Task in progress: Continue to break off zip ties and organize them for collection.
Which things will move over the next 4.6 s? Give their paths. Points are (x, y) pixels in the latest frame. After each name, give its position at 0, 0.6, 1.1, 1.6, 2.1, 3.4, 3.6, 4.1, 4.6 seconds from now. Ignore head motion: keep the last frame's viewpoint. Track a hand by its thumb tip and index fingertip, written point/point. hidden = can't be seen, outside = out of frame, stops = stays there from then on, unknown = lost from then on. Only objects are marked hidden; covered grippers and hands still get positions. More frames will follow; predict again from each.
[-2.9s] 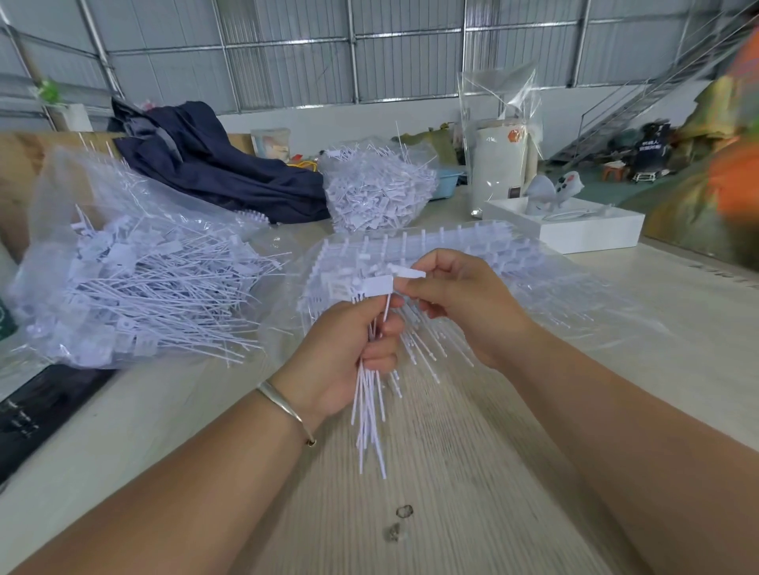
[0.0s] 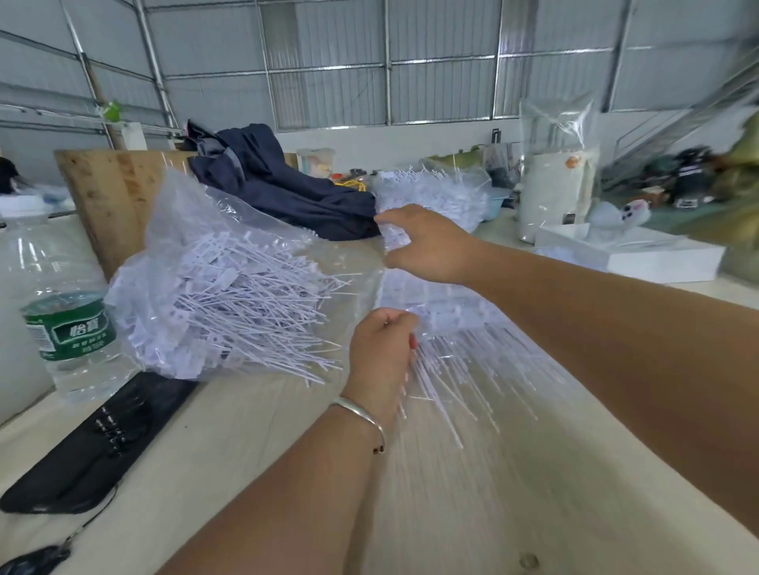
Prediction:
clear bag of zip tie strips: (463, 314) (518, 300) (513, 298) (510, 293) (512, 299) (498, 302) (499, 307) (514, 297) (514, 297)
strip of joined white zip ties: hidden hidden hidden hidden (559, 346) (643, 349) (685, 300) (554, 348) (557, 344)
left hand: (413, 321)/(414, 331) (457, 361)/(438, 384) (442, 354)/(421, 336) (425, 347)/(430, 346) (429, 340)/(428, 333) (424, 354)/(421, 378) (449, 340)/(437, 359) (445, 310)/(442, 340) (419, 322)/(412, 347)
right hand: (386, 252)/(376, 214) (515, 351)/(523, 366) (475, 347)/(471, 319) (459, 345)/(465, 321) (460, 332)/(494, 358) (578, 236)/(726, 263) (610, 157)/(671, 222) (454, 314)/(495, 313) (488, 314)/(556, 294)

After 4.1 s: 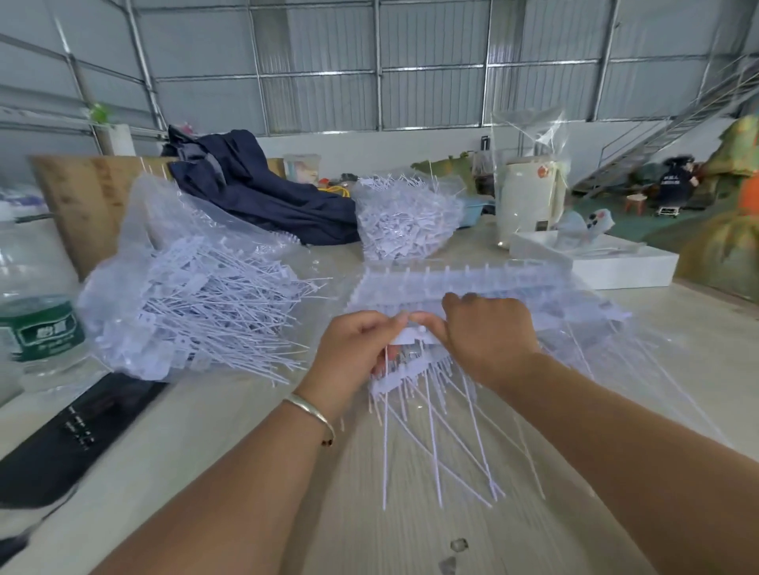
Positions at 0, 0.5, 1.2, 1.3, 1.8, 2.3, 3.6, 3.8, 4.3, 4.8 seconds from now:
strip of joined white zip ties: (504, 350) (506, 346) (500, 342) (501, 336) (513, 337) (531, 361) (522, 358) (529, 356) (533, 354) (562, 358)
left hand: (403, 314)/(401, 342) (383, 325)/(376, 348) (356, 332)/(354, 356) (354, 333)/(349, 357) (386, 319)/(385, 338) (406, 350)/(415, 349) (368, 340)/(375, 335) (380, 338)/(391, 340) (419, 334)/(418, 340) (423, 337)/(425, 338)
right hand: (412, 317)/(454, 316) (439, 317)/(500, 298) (490, 324)/(566, 320) (506, 313)/(582, 309) (546, 309)/(559, 287) (431, 338)/(444, 359) (420, 343)/(421, 331) (427, 332)/(427, 326) (452, 325)/(456, 328) (458, 326)/(458, 329)

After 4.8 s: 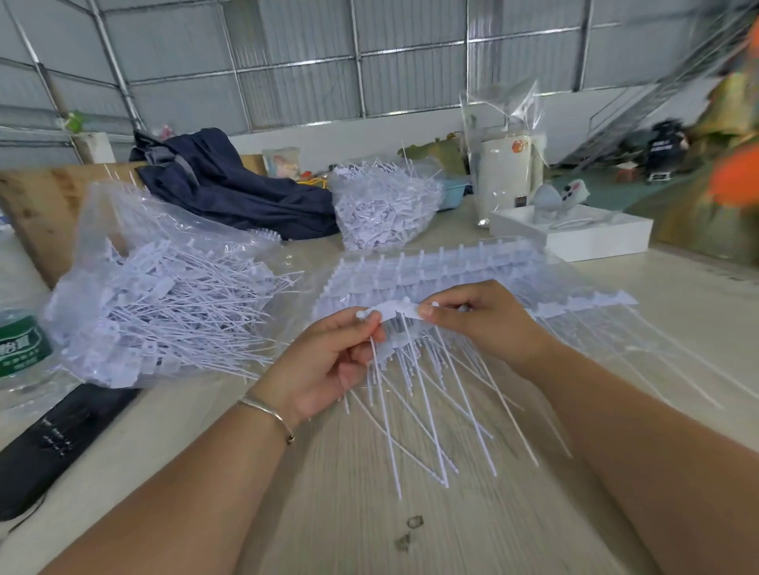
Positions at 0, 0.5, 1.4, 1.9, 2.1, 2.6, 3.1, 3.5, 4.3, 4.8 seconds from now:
strip of joined white zip ties: (516, 332) (510, 326) (518, 339) (520, 331) (534, 329) (521, 338) (509, 332) (493, 328) (530, 341) (516, 346)
bunch of white zip ties: hidden hidden hidden hidden (346, 335) (339, 405) (348, 377) (377, 372) (340, 372) (352, 382)
left hand: (381, 322)/(382, 323) (413, 336)/(413, 326) (398, 346)/(368, 351) (380, 323)/(366, 341) (358, 319)/(346, 334) (387, 298)/(397, 337) (393, 314)/(375, 322) (409, 307)/(420, 317) (373, 311)/(352, 326) (386, 299)/(379, 328)
right hand: (417, 308)/(414, 312) (406, 317)/(408, 327) (422, 331)/(419, 327) (426, 328)/(434, 334) (435, 314)/(440, 319) (407, 310)/(430, 326) (415, 304)/(433, 323) (410, 301)/(412, 316) (426, 292)/(445, 311) (413, 327)/(414, 333)

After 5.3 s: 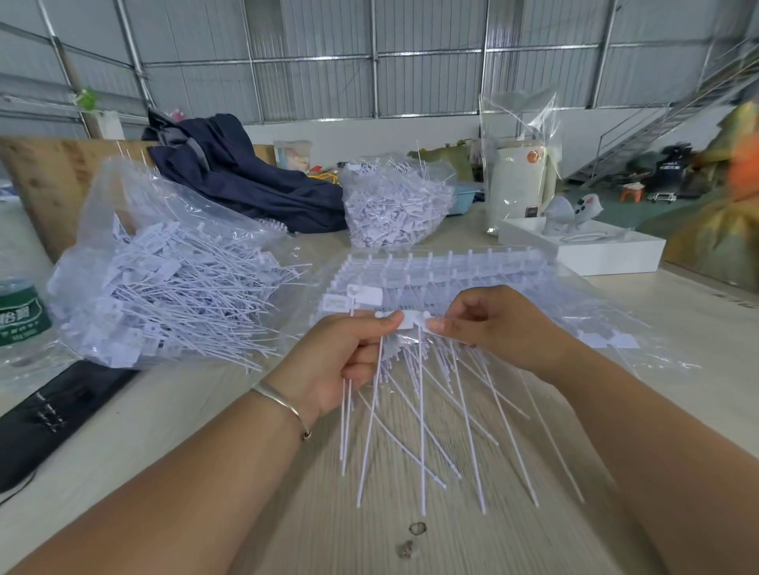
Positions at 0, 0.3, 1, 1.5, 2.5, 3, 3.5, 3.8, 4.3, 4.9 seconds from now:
strip of joined white zip ties: (510, 350) (497, 350) (494, 349) (492, 357) (490, 349) (479, 356) (499, 349) (503, 353) (486, 357) (480, 358)
bunch of white zip ties: (352, 362) (363, 357) (367, 362) (371, 386) (367, 374) (383, 372) (362, 375) (360, 353) (358, 372) (360, 371)
left hand: (405, 321)/(396, 332) (416, 311)/(394, 314) (420, 331)/(396, 325) (404, 314)/(399, 337) (406, 315)/(398, 329) (421, 295)/(430, 320) (403, 325)/(400, 334) (388, 333)/(374, 346) (401, 316)/(383, 338) (410, 328)/(397, 331)
right hand: (425, 321)/(451, 335) (426, 309)/(442, 322) (422, 302)/(438, 314) (420, 334)/(431, 342) (433, 310)/(450, 329) (421, 304)/(454, 348) (438, 314)/(441, 329) (436, 328)/(436, 348) (441, 311)/(451, 330) (423, 322)/(432, 329)

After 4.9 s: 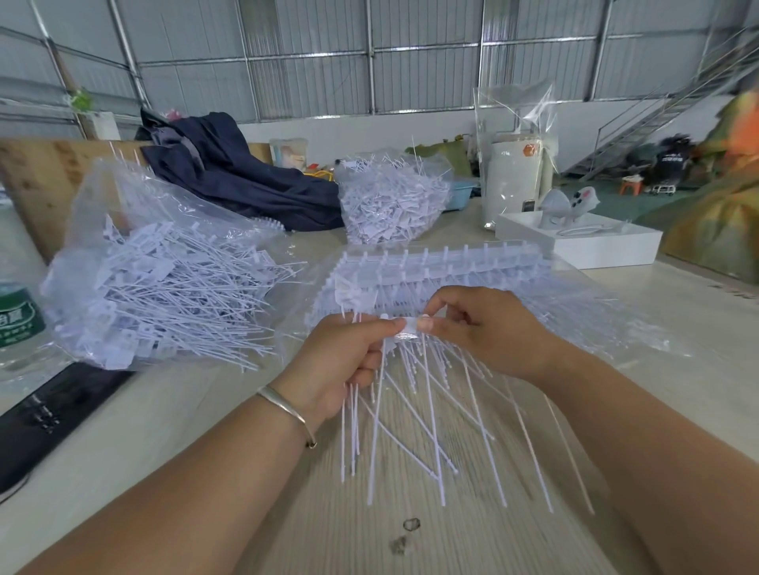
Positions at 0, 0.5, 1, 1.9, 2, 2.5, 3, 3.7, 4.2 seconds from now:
strip of joined white zip ties: (474, 353) (467, 348) (471, 341) (469, 357) (470, 359) (463, 344) (455, 346) (491, 351) (452, 355)
bunch of white zip ties: (355, 368) (369, 369) (352, 362) (355, 370) (355, 369) (361, 362) (370, 365) (354, 366) (358, 371)
left hand: (404, 324)/(391, 327) (413, 309)/(407, 320) (378, 300)/(370, 319) (389, 297)/(387, 323) (410, 308)/(396, 329) (403, 306)/(380, 318) (412, 313)/(414, 311) (408, 344)/(382, 340) (403, 326)/(389, 342)
right hand: (417, 318)/(427, 325) (424, 302)/(428, 328) (421, 298)/(424, 298) (435, 324)/(432, 325) (430, 325)/(429, 325) (419, 304)/(435, 325) (414, 309)/(429, 315) (455, 320)/(446, 331) (425, 326)/(424, 323)

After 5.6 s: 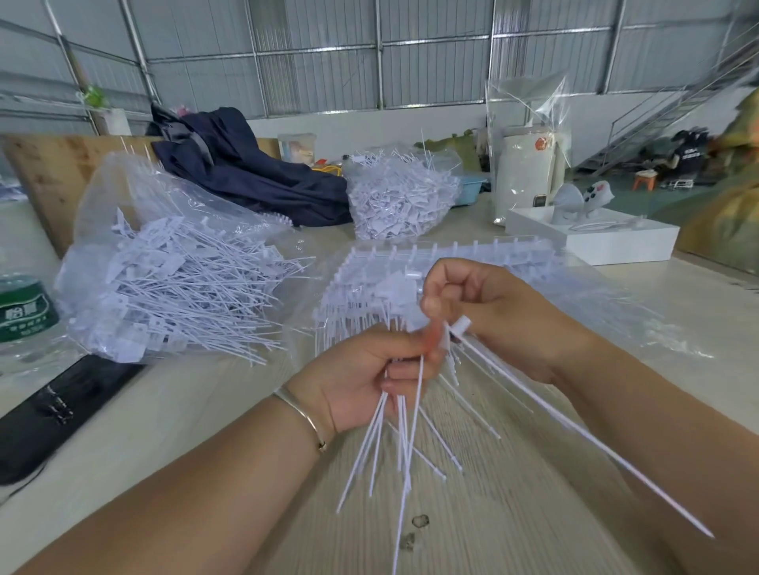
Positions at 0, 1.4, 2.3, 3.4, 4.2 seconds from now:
strip of joined white zip ties: (474, 344) (461, 363) (455, 337) (437, 345) (455, 337)
bunch of white zip ties: (397, 373) (373, 363) (389, 361) (369, 350) (367, 353)
left hand: (460, 342)/(447, 346) (441, 326)/(414, 340) (425, 300)/(428, 323) (421, 300)/(407, 313) (421, 327)/(401, 335)
right hand: (417, 308)/(433, 310) (445, 296)/(436, 300) (419, 271)/(445, 305) (422, 311)/(437, 309) (455, 318)/(432, 329)

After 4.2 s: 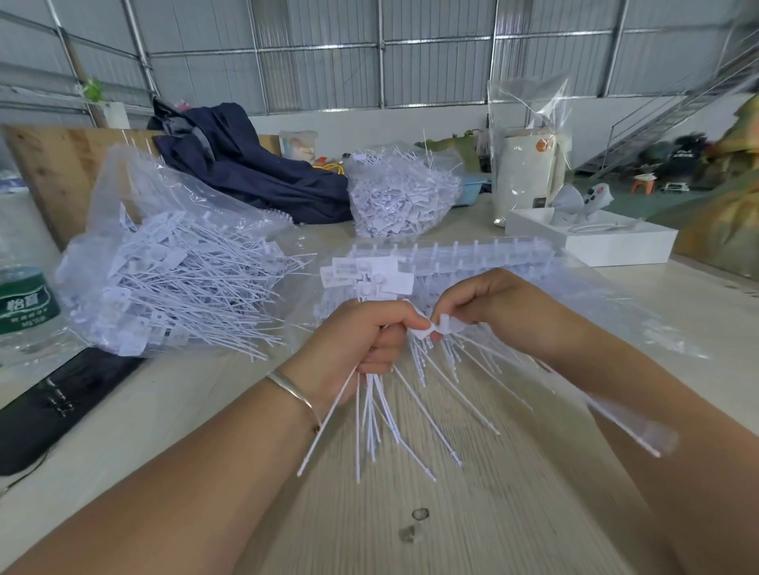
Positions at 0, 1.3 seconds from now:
strip of joined white zip ties: (457, 334) (431, 342)
left hand: (423, 325)/(403, 332) (415, 309)/(402, 315)
right hand: (457, 316)/(433, 326) (443, 285)/(435, 297)

